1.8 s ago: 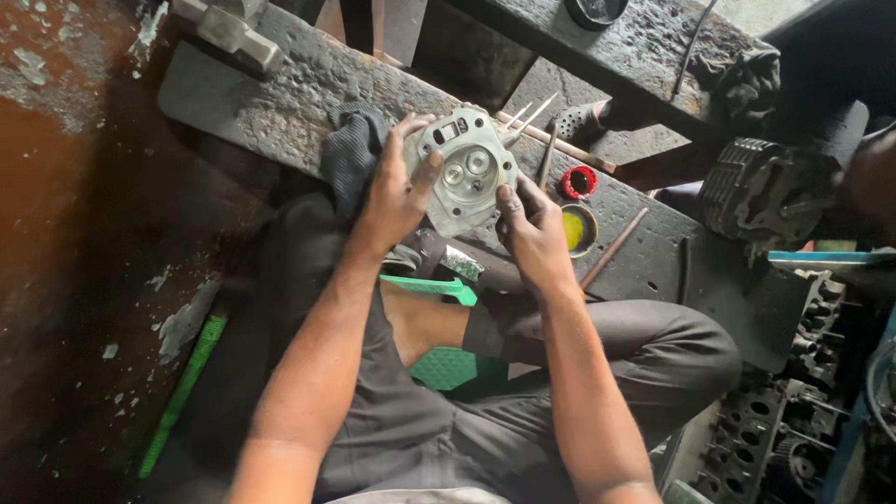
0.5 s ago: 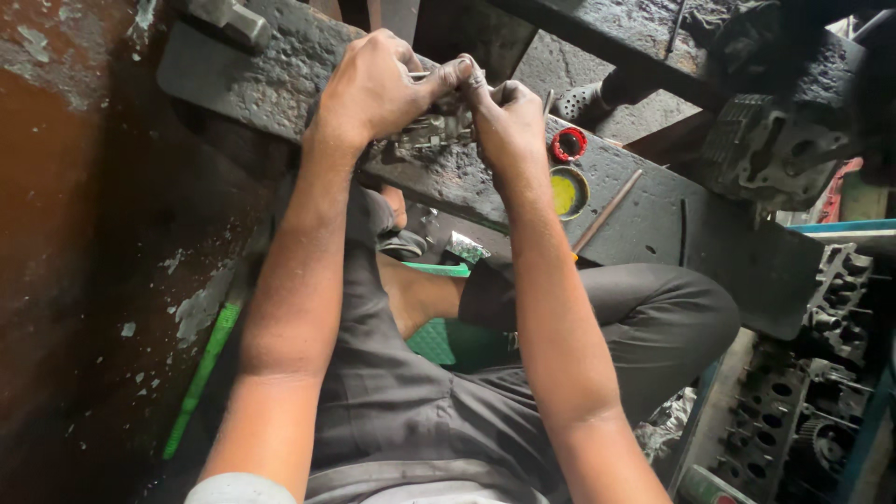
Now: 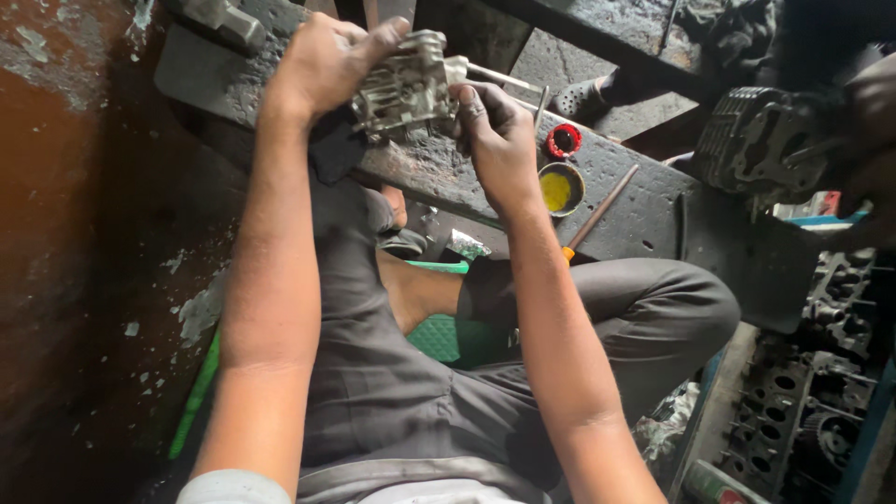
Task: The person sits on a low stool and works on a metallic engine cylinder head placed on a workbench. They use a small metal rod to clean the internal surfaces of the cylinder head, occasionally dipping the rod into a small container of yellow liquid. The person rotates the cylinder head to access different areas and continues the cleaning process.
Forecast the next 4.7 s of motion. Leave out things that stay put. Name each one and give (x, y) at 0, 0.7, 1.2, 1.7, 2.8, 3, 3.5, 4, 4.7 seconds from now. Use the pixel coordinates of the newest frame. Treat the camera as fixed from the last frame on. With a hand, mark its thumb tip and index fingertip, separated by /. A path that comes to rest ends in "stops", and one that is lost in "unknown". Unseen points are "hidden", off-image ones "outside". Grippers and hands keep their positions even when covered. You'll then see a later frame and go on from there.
silver engine cylinder head: (406, 87) (396, 107) (406, 139) (409, 152) (417, 164) (420, 159) (410, 164) stops
left hand: (401, 31)/(372, 68) (351, 78)/(365, 78) (400, 172)/(389, 128) (398, 198)/(395, 147) (402, 216)/(408, 155) (409, 213)/(409, 155) (411, 207)/(352, 123) (336, 206)/(375, 190) (340, 210)/(376, 185)
right hand: (462, 92)/(448, 95) (533, 86)/(497, 109) (529, 151)/(525, 170) (498, 189)/(496, 170) (531, 232)/(546, 211) (528, 225)/(545, 199) (477, 218)/(493, 168) (467, 217)/(487, 171) (463, 216)/(487, 169)

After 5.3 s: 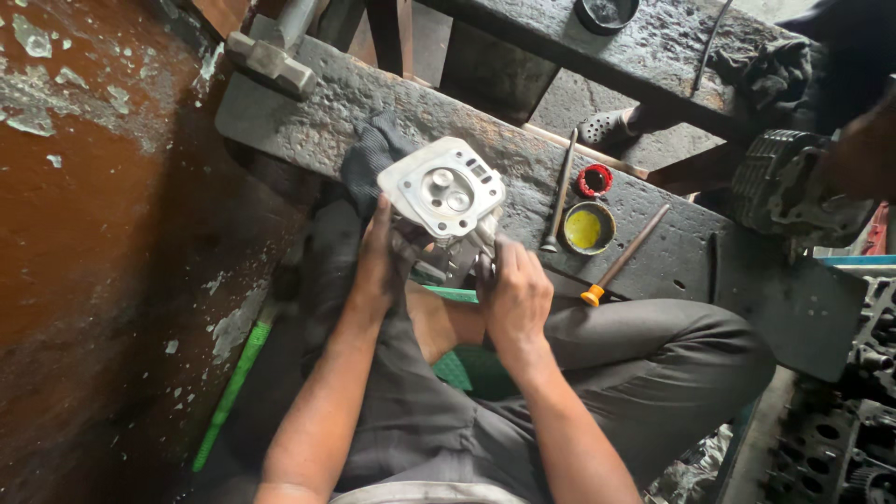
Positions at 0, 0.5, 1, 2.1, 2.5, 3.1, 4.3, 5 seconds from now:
silver engine cylinder head: (444, 192) (450, 184) (477, 184) (473, 175) (474, 181) (474, 183) (472, 187) (472, 195)
left hand: (380, 199)/(412, 186) (462, 237)/(433, 211) (443, 198)/(428, 180) (456, 216)/(442, 131) (447, 222)/(447, 140) (454, 221)/(452, 138) (448, 226)/(448, 158) (444, 238)/(446, 167)
right hand: (483, 259)/(497, 241) (462, 275)/(466, 250) (399, 261)/(415, 248) (490, 248)/(518, 209) (488, 260)/(505, 222) (476, 252)/(505, 223) (475, 251)/(499, 226) (487, 251)/(481, 244)

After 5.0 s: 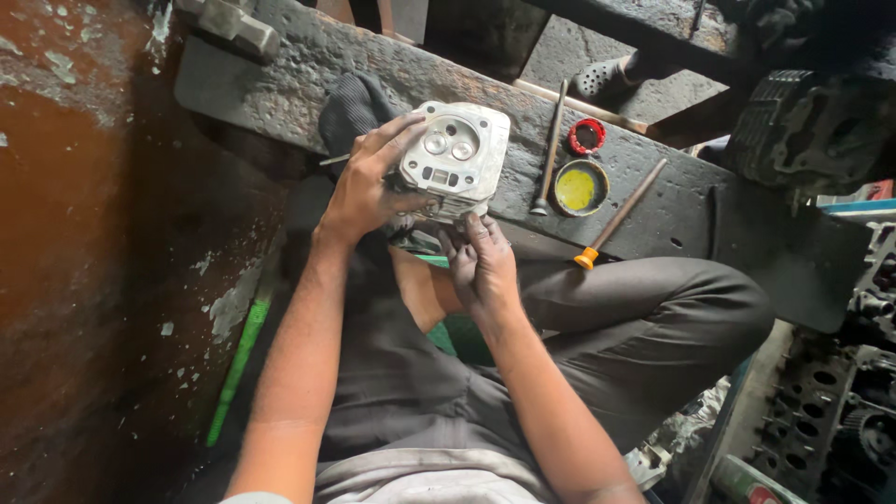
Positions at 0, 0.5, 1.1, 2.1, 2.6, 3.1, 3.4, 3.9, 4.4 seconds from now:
silver engine cylinder head: (455, 155) (454, 158) (459, 151) (475, 154) (481, 152) (489, 148) stops
left hand: (427, 204)/(423, 126) (430, 207)/(424, 130) (429, 188)/(433, 131) (453, 192)/(449, 139) (457, 196)/(460, 138) (461, 181)/(470, 125) (462, 192)/(469, 132) (466, 196)/(458, 140) (444, 201)/(449, 195)
right hand: (475, 216)/(469, 209) (476, 221)/(465, 210) (477, 220)/(473, 212) (488, 223)/(483, 213) (489, 220)/(483, 210) (490, 221)/(486, 207) (485, 222)/(482, 207) (503, 209)/(493, 203) (509, 207)/(503, 215)

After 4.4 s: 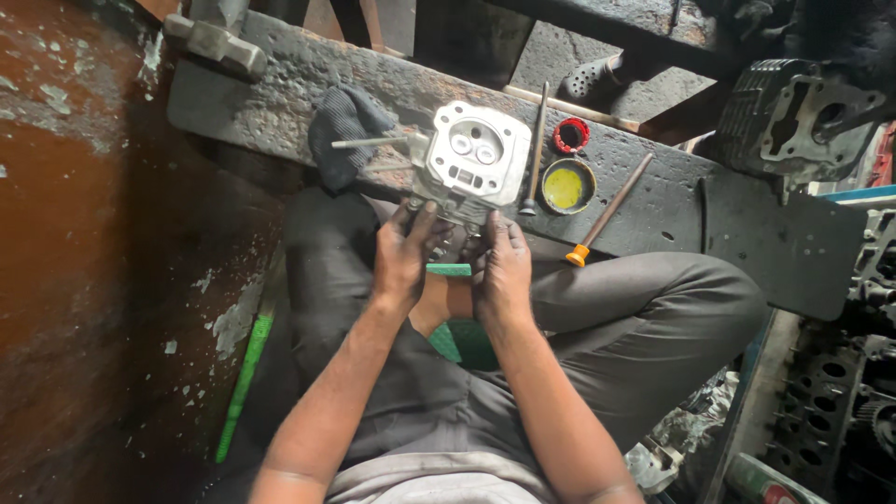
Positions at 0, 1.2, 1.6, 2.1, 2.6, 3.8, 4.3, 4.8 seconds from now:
silver engine cylinder head: (475, 158) (461, 180) (459, 184) (461, 182) (458, 186) (459, 174) (457, 169) (459, 163)
left hand: (431, 210)/(437, 204) (432, 226)/(428, 209) (424, 225)/(436, 203) (426, 225)/(428, 199) (418, 225)/(437, 204) (426, 211)/(432, 215) (430, 189)/(423, 197) (429, 200)/(415, 184)
right hand: (497, 213)/(491, 221) (500, 215)/(492, 214) (496, 220)/(482, 218) (496, 223)/(481, 221) (488, 224)/(478, 222) (494, 220)/(477, 221) (497, 202)/(496, 197) (489, 208)/(497, 187)

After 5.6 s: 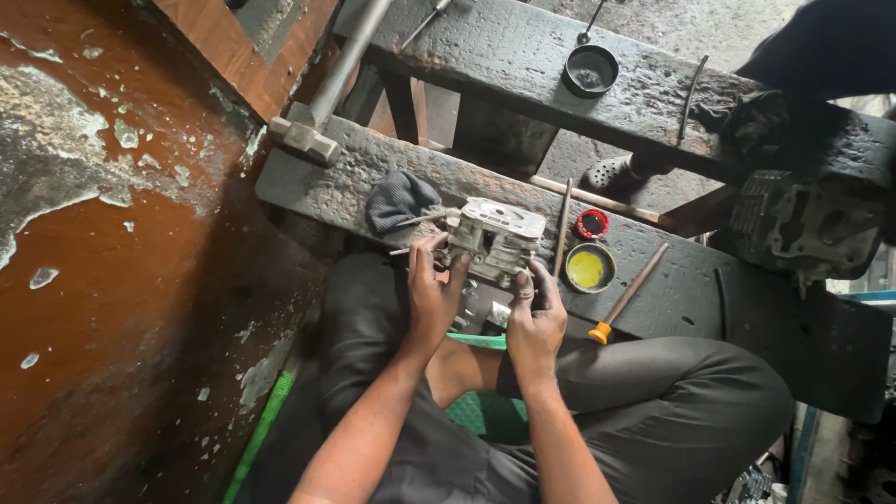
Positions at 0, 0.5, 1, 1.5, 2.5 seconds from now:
silver engine cylinder head: (496, 241) (497, 237) (495, 235) (493, 236) (512, 276)
left hand: (467, 257)/(447, 235) (469, 256)/(445, 231) (479, 269)/(465, 239) (455, 258)/(445, 233) outside
right hand: (523, 275)/(529, 262) (520, 276)/(532, 258) (528, 299)/(551, 271) (577, 334)/(602, 302) (531, 164)/(524, 143)

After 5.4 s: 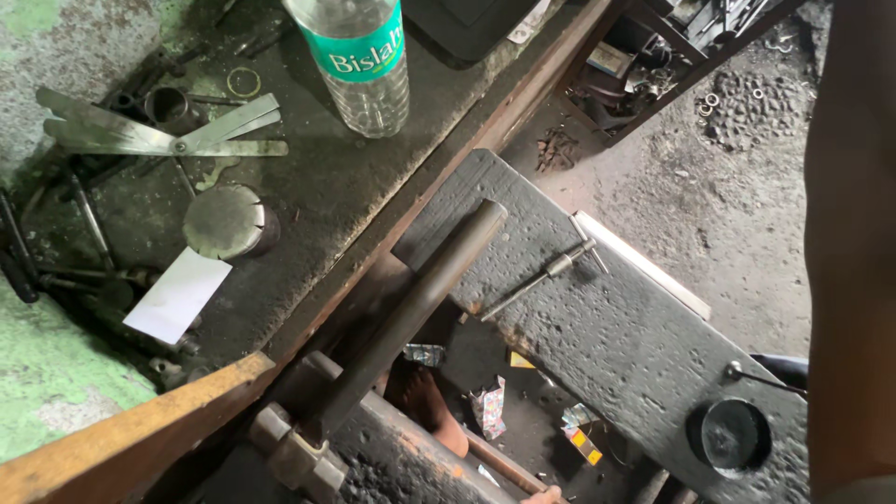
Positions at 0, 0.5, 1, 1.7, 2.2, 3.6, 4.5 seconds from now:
right hand: (631, 138)/(638, 142) (763, 172)/(764, 179) outside outside outside outside outside

